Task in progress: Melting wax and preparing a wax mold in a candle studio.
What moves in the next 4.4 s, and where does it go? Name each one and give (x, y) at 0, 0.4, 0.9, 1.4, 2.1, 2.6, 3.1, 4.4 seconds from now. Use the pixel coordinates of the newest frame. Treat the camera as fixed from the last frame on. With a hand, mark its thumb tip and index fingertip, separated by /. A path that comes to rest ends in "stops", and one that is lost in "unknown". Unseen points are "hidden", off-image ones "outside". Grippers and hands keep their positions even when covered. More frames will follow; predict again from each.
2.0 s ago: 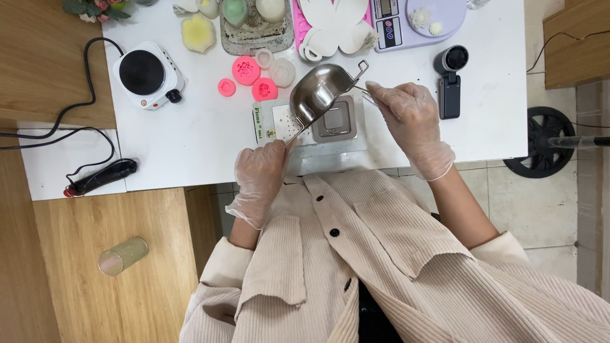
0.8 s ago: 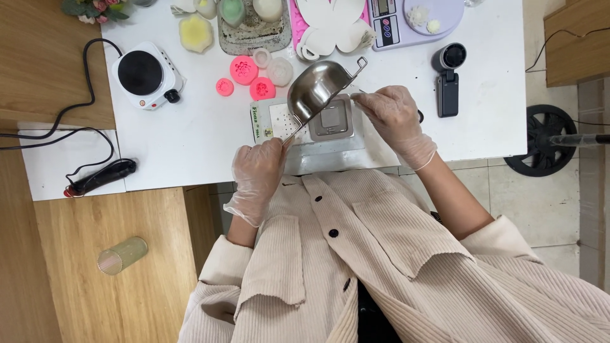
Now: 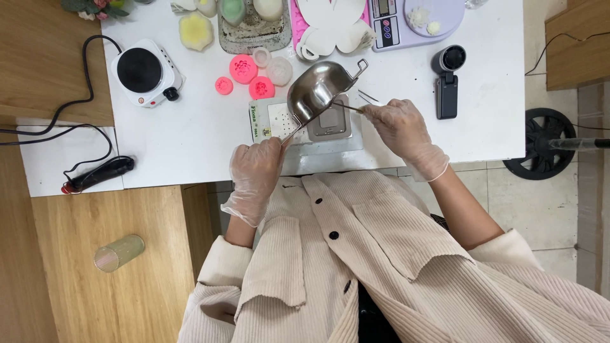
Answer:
thin gold spoon: (350, 108) (350, 111) (355, 105) (364, 98) (364, 102) (357, 103) (356, 111) (366, 120)
right hand: (368, 116)/(365, 108) (367, 121)/(363, 113) (373, 117)/(369, 108) (379, 115)/(375, 106) (381, 120)/(376, 110) (360, 110)/(361, 105) (379, 122)/(370, 111) (391, 134)/(384, 131)

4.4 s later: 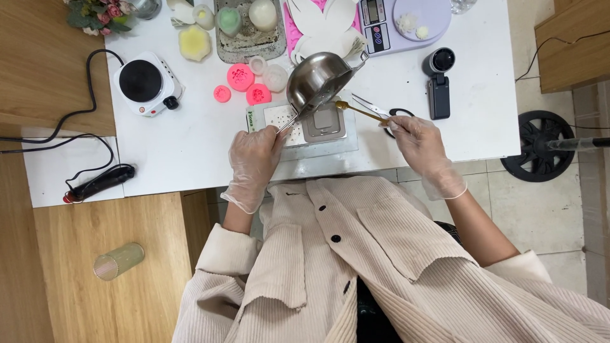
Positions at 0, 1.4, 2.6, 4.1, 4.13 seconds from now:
stainless steel melting pot: (317, 81) (291, 73) (88, 89) (112, 66) (112, 67)
thin gold spoon: (365, 113) (357, 94) (174, 81) (140, 55) (140, 55)
left hand: (287, 131)/(273, 141) (298, 135)/(298, 152) (152, 131)/(166, 148) (165, 106)/(175, 118) (165, 106)/(175, 118)
right hand: (390, 126)/(383, 124) (382, 104)/(375, 111) (211, 83)/(217, 94) (169, 61)/(174, 62) (169, 62)/(173, 62)

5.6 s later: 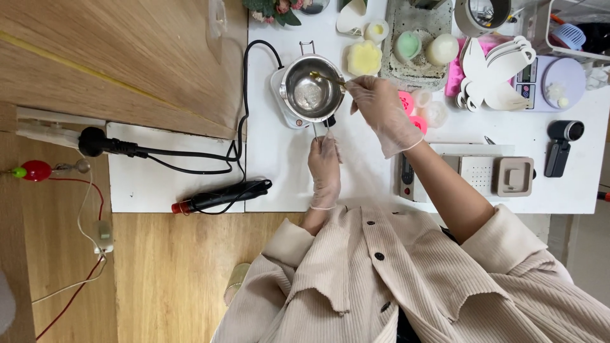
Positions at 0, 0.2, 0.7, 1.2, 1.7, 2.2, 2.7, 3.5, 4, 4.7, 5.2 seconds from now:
thin gold spoon: (334, 81) (330, 93) stops
round cream silicone mold: (442, 50) (442, 50) (442, 50) (442, 50) (444, 56) (482, 135) (438, 156) (375, 159) (349, 128) (334, 110) (323, 109)
left hand: (328, 133)/(334, 141) (323, 134)/(331, 140) (296, 131)/(281, 129) (289, 142)/(265, 137) (371, 189)/(340, 178) (463, 144)/(434, 128) (432, 150)/(426, 141) (357, 150)/(363, 146) (332, 118)/(338, 105) (303, 98)/(320, 94) (306, 93)/(309, 97)
right hand: (348, 86)/(348, 89) (358, 84)/(357, 77) (441, 134)/(427, 124) (471, 81)/(491, 47) (437, 67)/(448, 45) (481, 169)/(495, 108) (462, 136)/(441, 130) (402, 149)/(391, 135) (362, 108)/(355, 117) (358, 81)/(329, 94) (332, 97)/(342, 77)

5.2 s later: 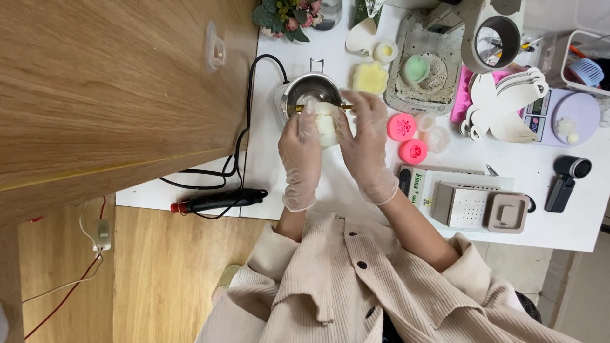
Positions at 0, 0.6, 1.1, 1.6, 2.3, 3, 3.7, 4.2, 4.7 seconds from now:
round cream silicone mold: (323, 125) (317, 124) (297, 119) (289, 119) (311, 124) (320, 122) (317, 111) (315, 108) (325, 96)
small white wax piece: hidden (330, 112) (335, 106) (309, 97) (309, 97) hidden hidden hidden hidden
left hand: (308, 108)/(311, 110) (304, 101)/(311, 111) (281, 102)/(284, 123) (274, 104)/(278, 126) (297, 105)/(302, 116) (310, 87)/(320, 108) (310, 79)/(309, 102) (305, 82)/(306, 103) (319, 93)/(311, 89)
right hand: (332, 115)/(344, 97) (324, 122)/(329, 105) (347, 100)/(325, 96) (355, 103)/(339, 101) (322, 129)/(320, 103) (323, 113)/(330, 110) (323, 106)/(324, 97) (328, 97)/(329, 92) (345, 78)/(330, 86)

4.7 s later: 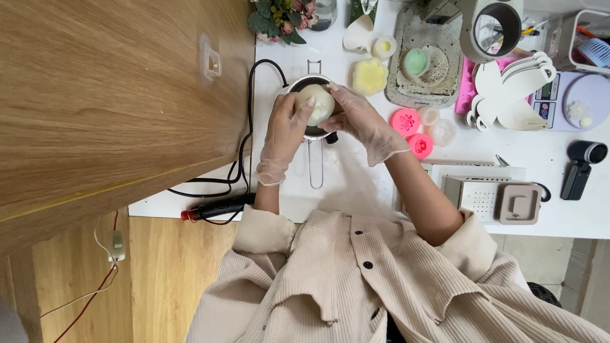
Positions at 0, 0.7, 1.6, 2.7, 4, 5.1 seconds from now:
round cream silicone mold: (315, 104) (320, 105) (316, 112) (322, 106) (320, 117) (321, 109)
left hand: (309, 102)/(303, 98) (312, 104)/(313, 102) (314, 115)/(302, 104) (320, 106)/(306, 99) (318, 115)/(306, 108) (314, 114)/(312, 102)
right hand: (335, 85)/(321, 93) (332, 102)/(330, 86) (316, 117)/(331, 99) (325, 135)/(330, 99) (328, 121)/(328, 108) (322, 117)/(323, 110)

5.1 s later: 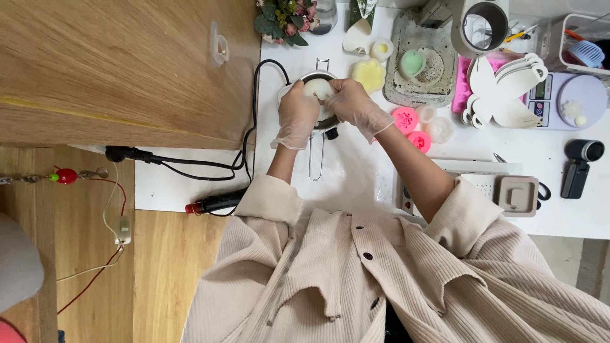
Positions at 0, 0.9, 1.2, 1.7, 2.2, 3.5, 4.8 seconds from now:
round cream silicone mold: (317, 95) (318, 99) (318, 99) (321, 93) (312, 101) (331, 111) (319, 110)
left hand: (311, 99)/(309, 89) (321, 98)/(312, 90) (319, 96)/(310, 93) (298, 118)/(283, 118) (316, 153)/(328, 153) (351, 143)/(304, 83) (313, 91)/(310, 94)
right hand: (318, 102)/(319, 96) (324, 102)/(334, 97) (323, 110)/(325, 68) (315, 113)/(317, 75) (302, 114)/(308, 87) (356, 85)/(317, 91) (333, 118)/(335, 96)

